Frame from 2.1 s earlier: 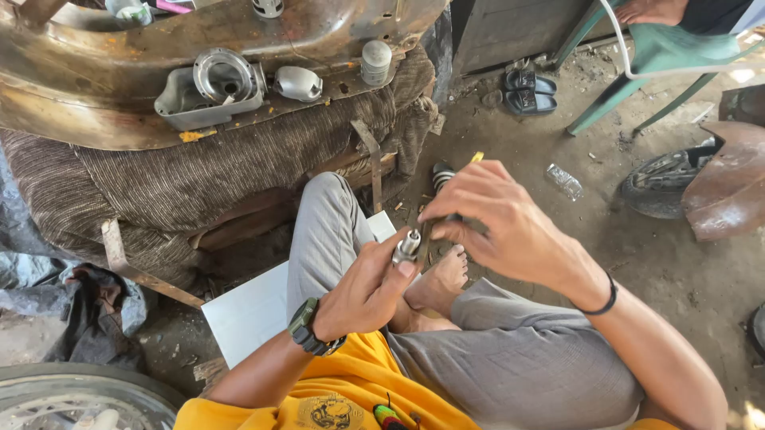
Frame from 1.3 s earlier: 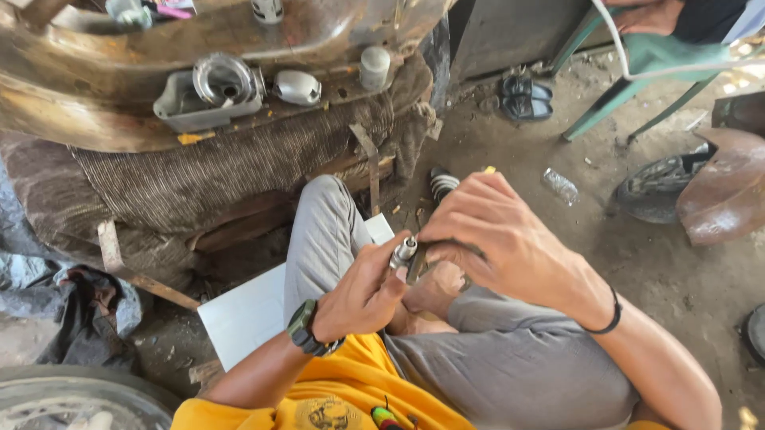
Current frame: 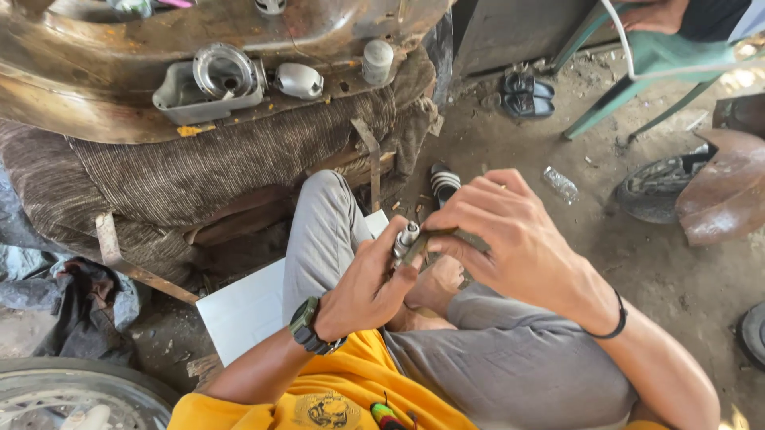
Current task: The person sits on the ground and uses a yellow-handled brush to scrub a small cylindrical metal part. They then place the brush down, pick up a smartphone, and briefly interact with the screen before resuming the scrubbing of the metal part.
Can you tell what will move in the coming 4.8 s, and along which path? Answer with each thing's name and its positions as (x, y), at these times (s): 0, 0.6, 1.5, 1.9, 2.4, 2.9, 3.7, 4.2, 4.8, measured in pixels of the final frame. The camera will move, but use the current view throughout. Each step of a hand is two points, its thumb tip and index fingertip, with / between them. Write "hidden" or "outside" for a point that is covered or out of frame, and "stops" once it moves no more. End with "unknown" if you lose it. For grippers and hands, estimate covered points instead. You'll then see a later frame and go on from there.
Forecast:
small metal spark plug: (405, 239) (401, 231) (403, 230) (402, 226) (396, 225) (397, 230) (397, 229) (395, 230) (402, 227)
left hand: (416, 254)/(410, 256) (421, 243)/(409, 236) (412, 246)/(399, 237) (414, 244)/(392, 233) (412, 240)/(390, 230) (414, 246)/(391, 237) (410, 242)/(388, 239) (410, 247)/(395, 234) (404, 245)/(410, 231)
right hand: (427, 241)/(431, 225) (427, 235)/(437, 223) (424, 240)/(437, 228) (423, 235)/(443, 231) (422, 230)/(444, 224) (417, 239)/(439, 234) (422, 233)/(444, 230) (424, 239)/(446, 230) (427, 232)/(443, 223)

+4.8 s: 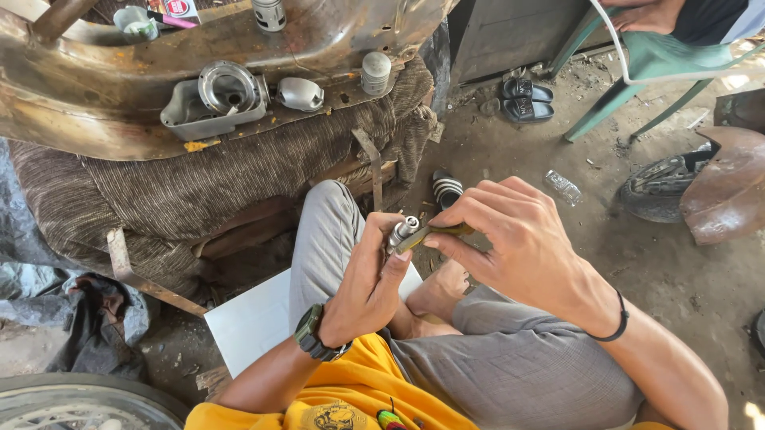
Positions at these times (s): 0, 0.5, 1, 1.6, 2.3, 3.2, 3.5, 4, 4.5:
small metal spark plug: (403, 232) (408, 252) (409, 262) (410, 260) (414, 261) (406, 244) (404, 234) (404, 244) (398, 250)
yellow-handled brush: (452, 228) (461, 230) (458, 225) (456, 234) (469, 221) (452, 237) (459, 218) (454, 235) (453, 236)
left hand: (405, 249)/(411, 236) (403, 263)/(417, 267) (400, 270)/(416, 281) (397, 271)/(426, 243) (395, 274)/(412, 239) (394, 249)/(405, 263) (402, 253)/(413, 259) (397, 257)/(410, 266) (390, 262)/(411, 271)
right hand: (427, 237)/(443, 227) (435, 251)/(435, 234) (433, 258)/(428, 238) (430, 267)/(435, 248) (445, 243)/(449, 231) (434, 258)/(420, 230) (433, 234)/(434, 220) (422, 256)/(437, 242) (424, 254)/(435, 243)

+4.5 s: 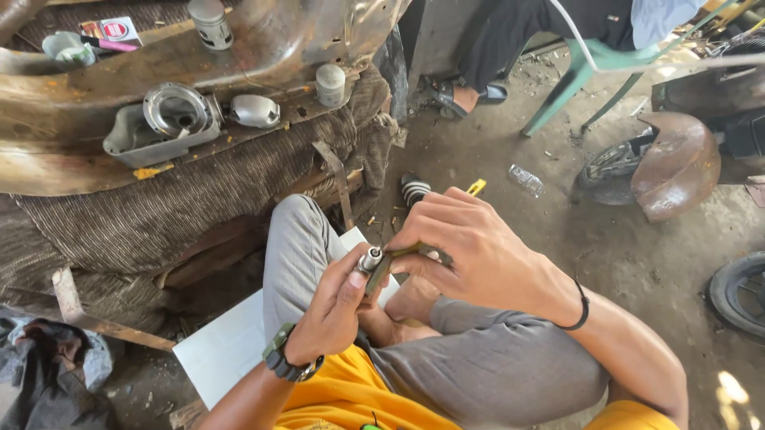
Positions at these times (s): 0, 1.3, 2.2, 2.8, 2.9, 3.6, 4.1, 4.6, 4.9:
yellow-handled brush: (418, 241) (426, 234) (433, 235) (429, 236) (437, 224) (430, 237) stops
left hand: (360, 273)/(384, 279) (365, 279)/(387, 282) (380, 265)/(385, 253) (379, 264)/(381, 246) (373, 263)/(373, 241) (382, 266)/(380, 243) (379, 264)/(377, 239) (380, 267)/(378, 243) (379, 269)/(378, 245)
right hand: (391, 263)/(402, 250) (399, 256)/(405, 243) (399, 250)/(406, 237) (395, 248)/(404, 239) (405, 237)/(413, 226) (397, 249)/(409, 241) (403, 242)/(412, 233) (394, 252)/(401, 239) (397, 251)/(406, 240)

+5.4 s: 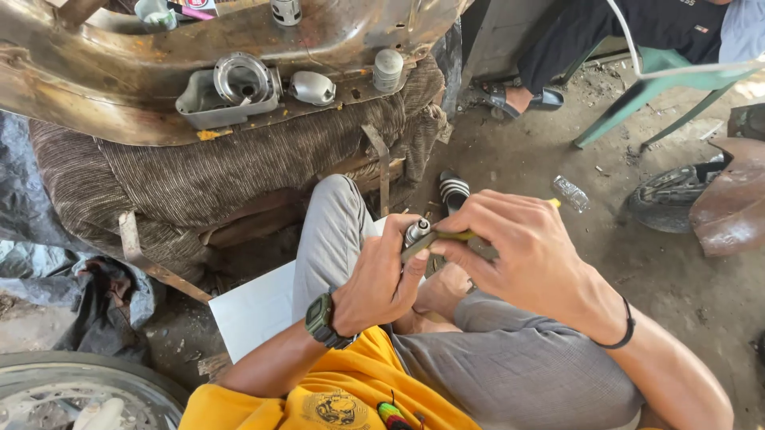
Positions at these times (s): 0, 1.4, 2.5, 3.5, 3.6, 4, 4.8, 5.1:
yellow-handled brush: (472, 233) (481, 216) (489, 201) (475, 225) (486, 219) (473, 232) (480, 225) (471, 236)
right hand: (429, 244)/(448, 235) (446, 224)/(458, 215) (459, 206)/(468, 199) (438, 234)/(451, 225) (450, 224)/(466, 218) (438, 237)/(455, 229) (444, 231)/(464, 226) (432, 239)/(457, 232)

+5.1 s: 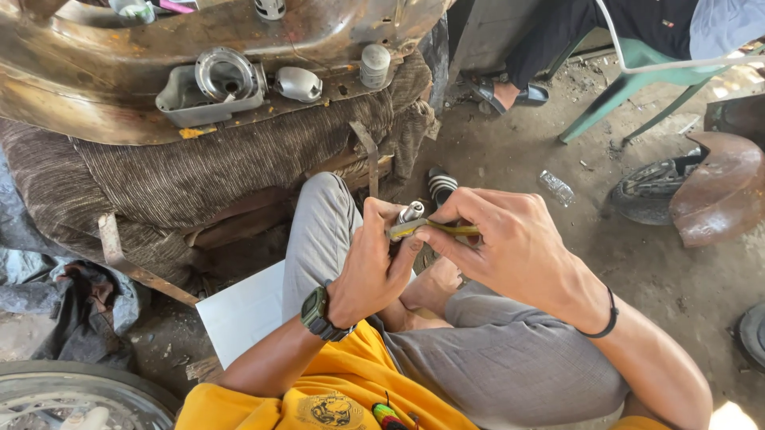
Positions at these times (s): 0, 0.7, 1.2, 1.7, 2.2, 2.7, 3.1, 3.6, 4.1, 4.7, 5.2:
small metal spark plug: (405, 220) (402, 217) (404, 219) (414, 226) (417, 231) (416, 238) (411, 237) (410, 238) (409, 238) (411, 238) (405, 243)
yellow-handled brush: (461, 229) (465, 225) (475, 208) (471, 215) (481, 195) (464, 219) (467, 213) (466, 216) stops
left hand: (420, 234)/(402, 221) (417, 235)/(409, 217) (416, 234)/(413, 216) (423, 244)/(424, 234) (418, 248)/(429, 241) (416, 250)/(429, 244) (404, 254)/(411, 217) (403, 254)/(412, 219) (407, 250)/(422, 262) (405, 250)/(437, 252) (400, 257)/(419, 272)
right hand: (422, 233)/(447, 226) (425, 231)/(451, 221) (440, 216)/(465, 210) (436, 230)/(457, 219) (447, 216)/(464, 202) (434, 248)/(450, 227) (435, 241)/(451, 223) (435, 241)/(452, 225) (433, 236)/(443, 225) (429, 244)/(448, 231) (432, 240)/(450, 225)

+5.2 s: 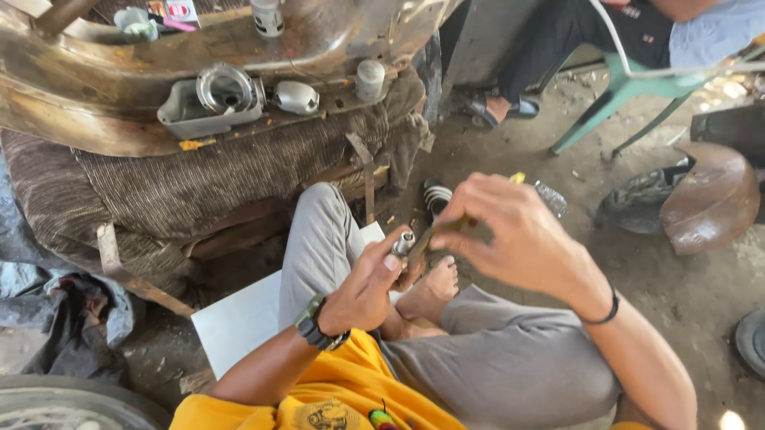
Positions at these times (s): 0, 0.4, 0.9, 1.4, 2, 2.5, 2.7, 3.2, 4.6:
small metal spark plug: (402, 245) (407, 246) (402, 247) (395, 242) (403, 248) (409, 250) (412, 229) (415, 231) (423, 236)
yellow-handled brush: (458, 222) (453, 233) (460, 210) (465, 199) (459, 205) (452, 212) (455, 202) (460, 207) (468, 211)
left hand: (397, 257)/(416, 274) (399, 253)/(413, 272) (398, 245)/(417, 266) (386, 234)/(402, 264) (395, 239)/(406, 273) (401, 237)/(423, 263) (409, 234)/(423, 237) (408, 237)/(426, 248) (405, 238)/(437, 251)
right hand: (428, 242)/(445, 228) (425, 253)/(442, 240) (431, 230)/(446, 220) (431, 217)/(446, 208) (420, 227)/(409, 214) (418, 231)/(408, 218) (421, 222)/(417, 207) (422, 243)/(413, 213) (428, 248)/(425, 226)

